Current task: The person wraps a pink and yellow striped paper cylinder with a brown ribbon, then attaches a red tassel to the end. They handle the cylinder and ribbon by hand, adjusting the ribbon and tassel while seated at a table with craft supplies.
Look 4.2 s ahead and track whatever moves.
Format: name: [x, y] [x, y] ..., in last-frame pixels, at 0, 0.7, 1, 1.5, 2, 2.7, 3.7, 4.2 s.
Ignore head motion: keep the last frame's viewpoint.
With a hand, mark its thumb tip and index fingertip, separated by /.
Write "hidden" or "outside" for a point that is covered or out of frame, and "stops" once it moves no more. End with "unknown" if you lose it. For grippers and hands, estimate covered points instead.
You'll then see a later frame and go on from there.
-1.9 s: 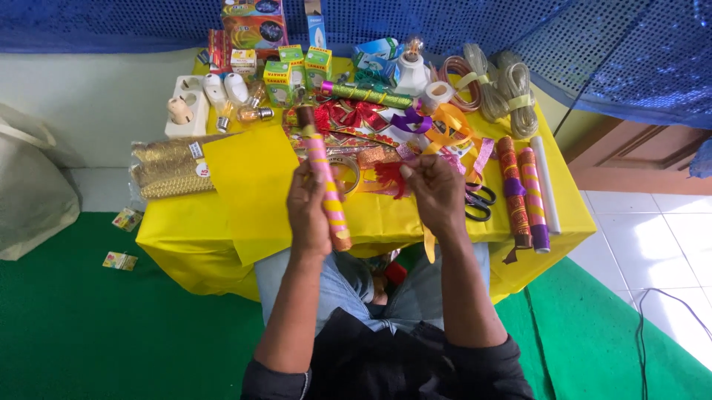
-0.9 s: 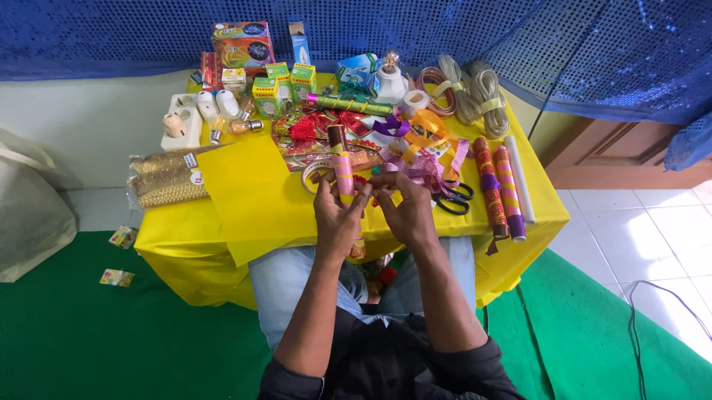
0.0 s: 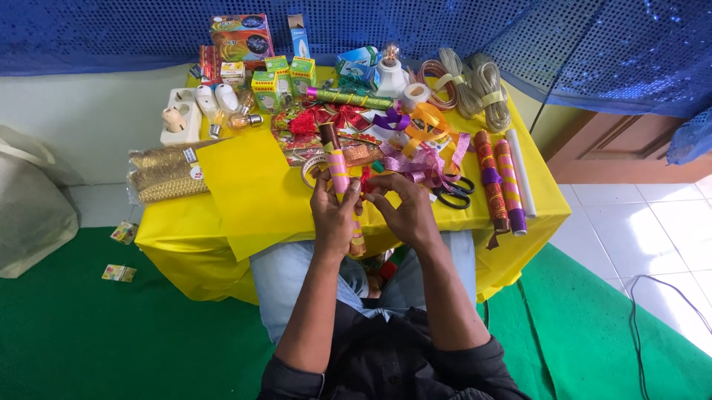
pink and yellow striped paper cylinder: [344, 192] [348, 195] [343, 194] [346, 197] [348, 199] [349, 201] [366, 204] [360, 199]
red tassel: [366, 183] [372, 199] [372, 196] [376, 193] [372, 203] [371, 202] [387, 204] [379, 209]
left hand: [357, 184]/[342, 169] [360, 185]/[346, 171] [357, 185]/[342, 172] [367, 192]/[346, 174] [370, 194]/[349, 175] [363, 196]/[352, 179] [369, 207]/[373, 191] [364, 203]/[363, 185]
right hand: [370, 193]/[367, 182] [376, 190]/[371, 182] [382, 186]/[378, 183] [383, 185]/[384, 188] [387, 181]/[373, 190] [378, 190]/[372, 186] [384, 186]/[383, 190] [379, 193]/[377, 196]

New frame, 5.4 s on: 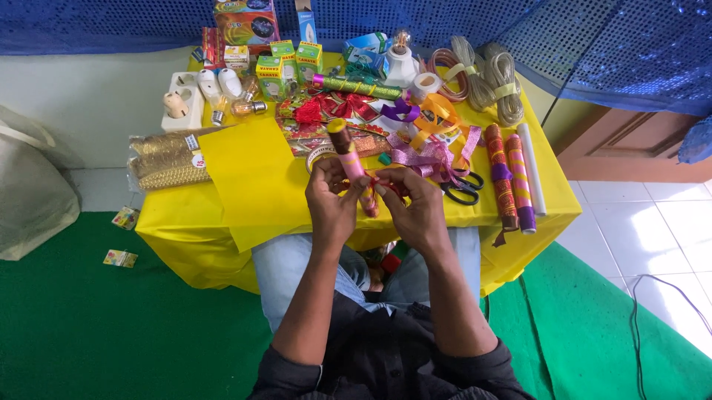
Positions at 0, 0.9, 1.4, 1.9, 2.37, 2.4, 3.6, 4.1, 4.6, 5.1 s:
red tassel: [378, 189] [362, 190] [364, 194] [373, 198] [370, 200] [370, 200] [370, 198] [373, 197] [370, 195] [371, 187]
left hand: [371, 177]/[346, 163] [357, 180]/[351, 173] [356, 180]/[352, 173] [359, 191]/[355, 177] [364, 194]/[361, 177] [365, 194]/[361, 176] [365, 196]/[351, 174] [365, 195]/[350, 178] [365, 192]/[343, 177] [363, 195]/[343, 178]
right hand: [381, 188]/[377, 175] [372, 189]/[373, 182] [371, 193]/[370, 180] [379, 195]/[375, 178] [371, 198]/[363, 183] [370, 198]/[362, 183] [367, 200]/[370, 176] [384, 186]/[377, 179] [377, 189]/[369, 183] [375, 192]/[366, 190]

